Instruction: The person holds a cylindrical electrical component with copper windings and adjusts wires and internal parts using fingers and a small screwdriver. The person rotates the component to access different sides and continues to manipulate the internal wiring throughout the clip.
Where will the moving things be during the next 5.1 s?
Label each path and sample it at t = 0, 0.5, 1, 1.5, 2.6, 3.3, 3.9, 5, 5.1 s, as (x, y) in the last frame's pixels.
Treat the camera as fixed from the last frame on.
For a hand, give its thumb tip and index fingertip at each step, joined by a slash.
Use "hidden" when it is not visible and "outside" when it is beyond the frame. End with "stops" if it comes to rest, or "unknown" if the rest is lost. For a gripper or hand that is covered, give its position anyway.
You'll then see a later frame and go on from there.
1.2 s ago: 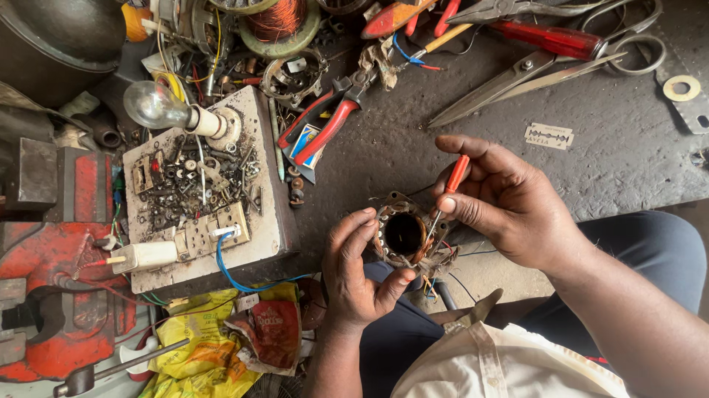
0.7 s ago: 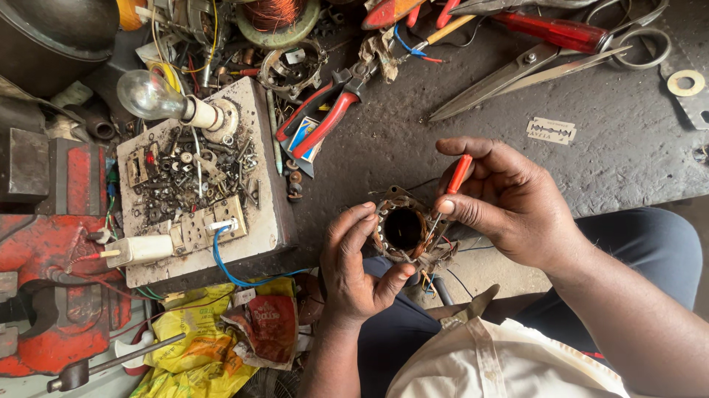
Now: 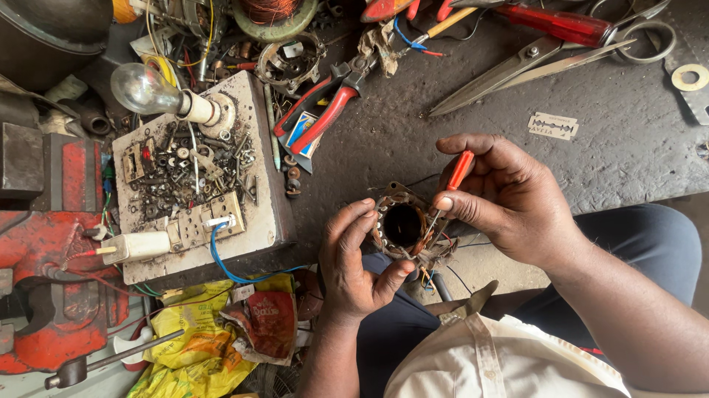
right hand: (445, 203)/(441, 148) (444, 206)/(440, 151) (444, 207)/(436, 150) (445, 207)/(434, 146) (446, 207)/(445, 163) (447, 207)/(448, 162) (445, 216)/(446, 172) (449, 208)/(450, 164) (449, 208)/(450, 166)

